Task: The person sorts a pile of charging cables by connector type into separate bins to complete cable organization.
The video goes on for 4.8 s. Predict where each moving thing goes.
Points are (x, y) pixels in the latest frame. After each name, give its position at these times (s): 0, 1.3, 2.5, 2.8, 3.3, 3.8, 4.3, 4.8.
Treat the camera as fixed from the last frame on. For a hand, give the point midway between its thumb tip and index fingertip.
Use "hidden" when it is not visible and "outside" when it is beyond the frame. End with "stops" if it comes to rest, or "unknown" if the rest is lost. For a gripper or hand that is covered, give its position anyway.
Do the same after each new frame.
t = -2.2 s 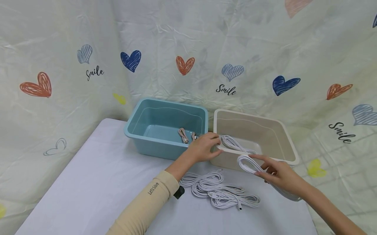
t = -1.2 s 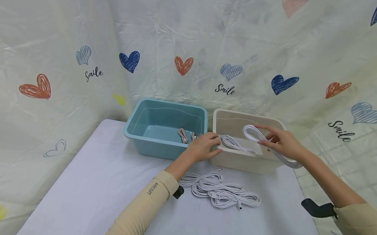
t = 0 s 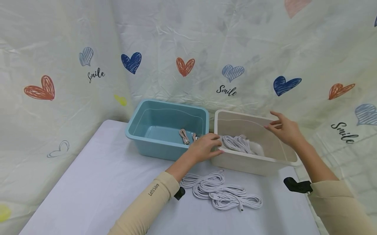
coiled white cable: (223, 189) (223, 189) (223, 189) (222, 188) (222, 189) (227, 187) (234, 184) (243, 185)
right hand: (273, 118) (251, 160) (224, 186) (223, 187) (222, 189) (225, 187) (232, 185) (241, 185)

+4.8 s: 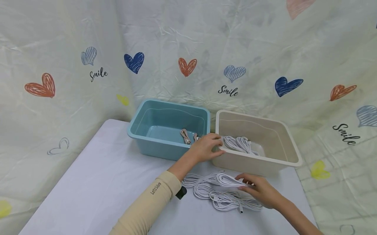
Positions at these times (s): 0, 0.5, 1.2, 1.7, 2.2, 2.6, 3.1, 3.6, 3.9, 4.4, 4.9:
coiled white cable: (244, 185) (256, 181) (268, 167) (268, 149) (265, 135) (265, 128) (234, 142) stops
right hand: (242, 185) (252, 180) (264, 165) (265, 146) (263, 132) (264, 124) (261, 124) (254, 137) (249, 148) (245, 165) (237, 185)

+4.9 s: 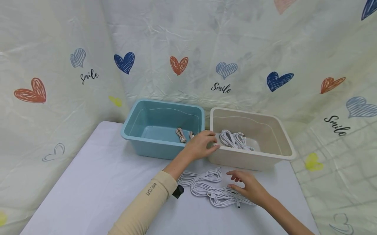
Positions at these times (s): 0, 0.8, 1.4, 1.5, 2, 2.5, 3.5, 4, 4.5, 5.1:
coiled white cable: (234, 198) (234, 197) (237, 188) (238, 188) (241, 186) (246, 177) (260, 157) (265, 138) (264, 131) (259, 123)
right hand: (232, 181) (237, 199) (240, 189) (240, 188) (243, 186) (247, 179) (263, 158) (268, 141) (265, 129) (261, 120)

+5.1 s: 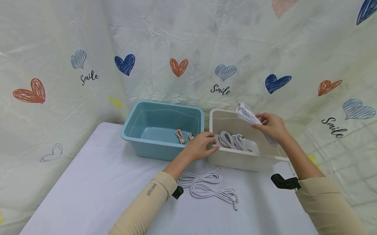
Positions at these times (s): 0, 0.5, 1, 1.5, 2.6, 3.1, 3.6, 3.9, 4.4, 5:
coiled white cable: (258, 124) (227, 141) stops
coiled white cable: (214, 193) (214, 193) (214, 193) (214, 193) (214, 193) (216, 192) (217, 191) (219, 189) (225, 186) (235, 183)
right hand: (260, 121) (258, 120) (253, 130) (245, 150) (216, 187) (216, 193) (216, 193) (218, 191) (226, 187) (235, 185)

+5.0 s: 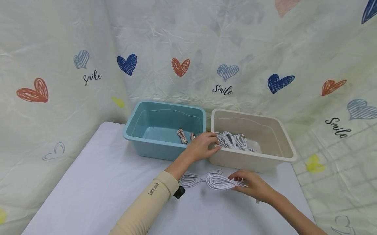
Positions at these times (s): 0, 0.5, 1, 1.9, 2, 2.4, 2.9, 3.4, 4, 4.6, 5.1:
coiled white cable: (237, 183) (247, 177) (260, 162) (273, 131) (274, 130) (278, 128) (253, 143) stops
right hand: (236, 186) (247, 180) (260, 164) (275, 128) (277, 127) (282, 126) (281, 126) (266, 136) (243, 161) (221, 177) (216, 179)

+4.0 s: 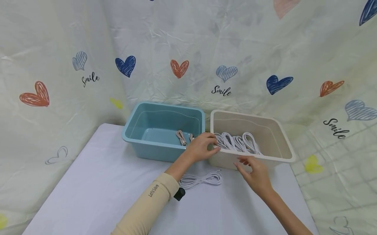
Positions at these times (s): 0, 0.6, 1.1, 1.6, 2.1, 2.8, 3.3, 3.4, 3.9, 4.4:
coiled white cable: (201, 180) (201, 180) (201, 180) (203, 184) (218, 192) (248, 187) (263, 158) (262, 152) (254, 132) (242, 135)
right hand: (242, 162) (221, 179) (215, 181) (218, 188) (232, 196) (263, 189) (281, 161) (281, 155) (271, 134) (264, 127)

